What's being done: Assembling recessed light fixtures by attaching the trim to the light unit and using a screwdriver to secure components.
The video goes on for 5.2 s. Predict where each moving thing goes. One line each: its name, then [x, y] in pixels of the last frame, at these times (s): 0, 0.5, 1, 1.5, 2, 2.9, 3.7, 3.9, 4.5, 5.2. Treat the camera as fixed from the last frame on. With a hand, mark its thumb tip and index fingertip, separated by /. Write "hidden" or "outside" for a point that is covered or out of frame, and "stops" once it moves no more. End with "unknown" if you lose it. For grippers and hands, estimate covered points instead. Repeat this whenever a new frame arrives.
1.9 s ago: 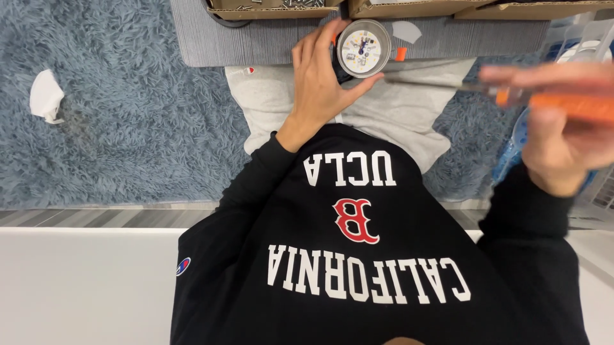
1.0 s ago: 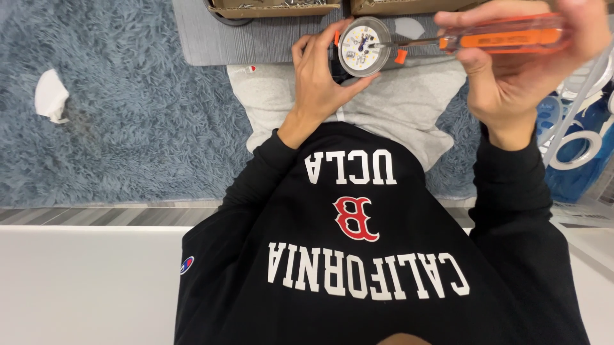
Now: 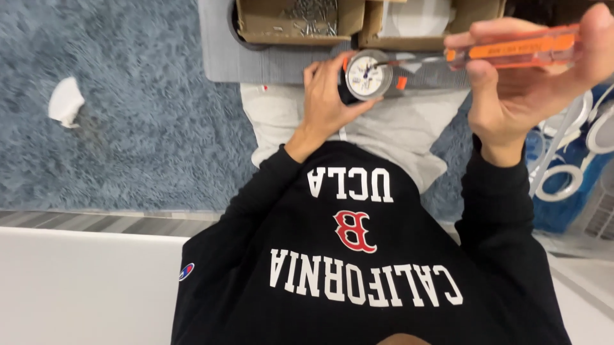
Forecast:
round silver recessed light unit: [368, 75] [368, 76] [368, 76] [366, 77] [365, 78] [365, 74] [365, 68] [365, 68] [359, 78] [330, 68]
orange-handled screwdriver: [470, 56] [440, 55] [421, 52] [431, 64] [439, 65] [429, 80] [425, 66] [419, 69] [529, 104] [488, 130]
left hand: [381, 99]/[349, 55] [382, 97]/[351, 57] [381, 98]/[349, 57] [377, 100]/[347, 56] [376, 99]/[346, 57] [375, 94]/[347, 53] [377, 89]/[349, 46] [376, 89]/[349, 46] [370, 101]/[332, 42] [294, 60]/[368, 59]
right hand: [479, 56]/[596, 18] [442, 61]/[524, 15] [420, 55]/[469, 12] [425, 60]/[481, 28] [425, 67]/[509, 27] [427, 78]/[474, 46] [416, 70]/[473, 22] [406, 76]/[465, 29] outside/[554, 86] [523, 159]/[603, 174]

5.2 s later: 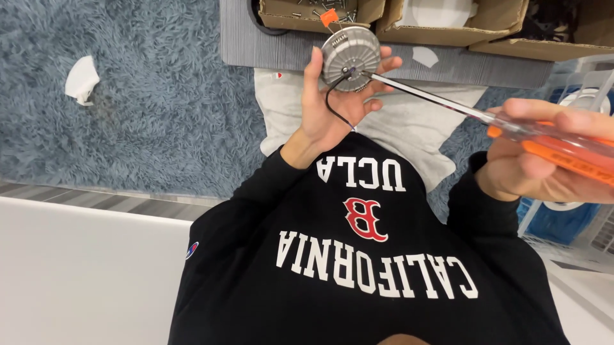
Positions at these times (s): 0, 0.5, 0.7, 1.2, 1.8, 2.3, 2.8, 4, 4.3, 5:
round silver recessed light unit: [350, 59] [353, 61] [350, 57] [334, 61] [332, 56] [323, 53] [324, 53] [374, 110] [377, 118] [378, 117]
orange-handled screwdriver: [508, 128] [490, 144] [451, 161] [491, 140] [475, 143] [444, 140] [506, 189] [421, 126] [426, 132] [431, 124]
left hand: [315, 48]/[388, 52] [321, 51]/[391, 53] [325, 53]/[383, 49] [305, 62]/[367, 47] [298, 56]/[366, 40] [300, 54]/[350, 38] [295, 57]/[354, 39] [369, 132]/[379, 69] [347, 109]/[377, 65] [348, 92]/[377, 70]
right hand: [542, 160]/outside [496, 167]/[558, 167] [460, 188]/[488, 187] [520, 190]/[563, 152] [514, 179]/[567, 171] [517, 175]/[461, 143] [513, 217]/[550, 208] [394, 131]/[388, 106] [404, 140]/[393, 108] [418, 138]/[402, 125]

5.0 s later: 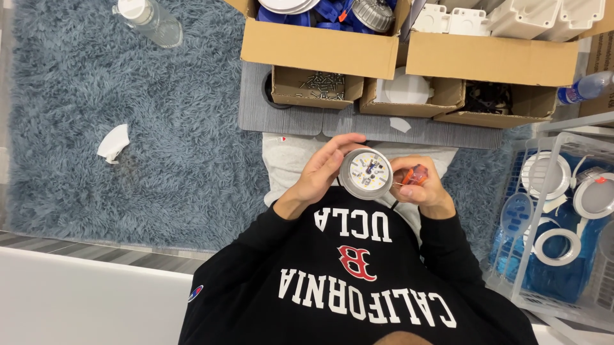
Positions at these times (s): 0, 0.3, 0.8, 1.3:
round silver recessed light unit: [366, 172] [367, 174] [363, 162] [366, 156]
left hand: [339, 152]/[362, 136] [345, 157]/[365, 138] [366, 179]/[366, 137] [360, 181]/[362, 148]
right hand: [400, 189]/[386, 180] [401, 189]/[386, 178] [377, 175]/[373, 155] [404, 166]/[383, 156]

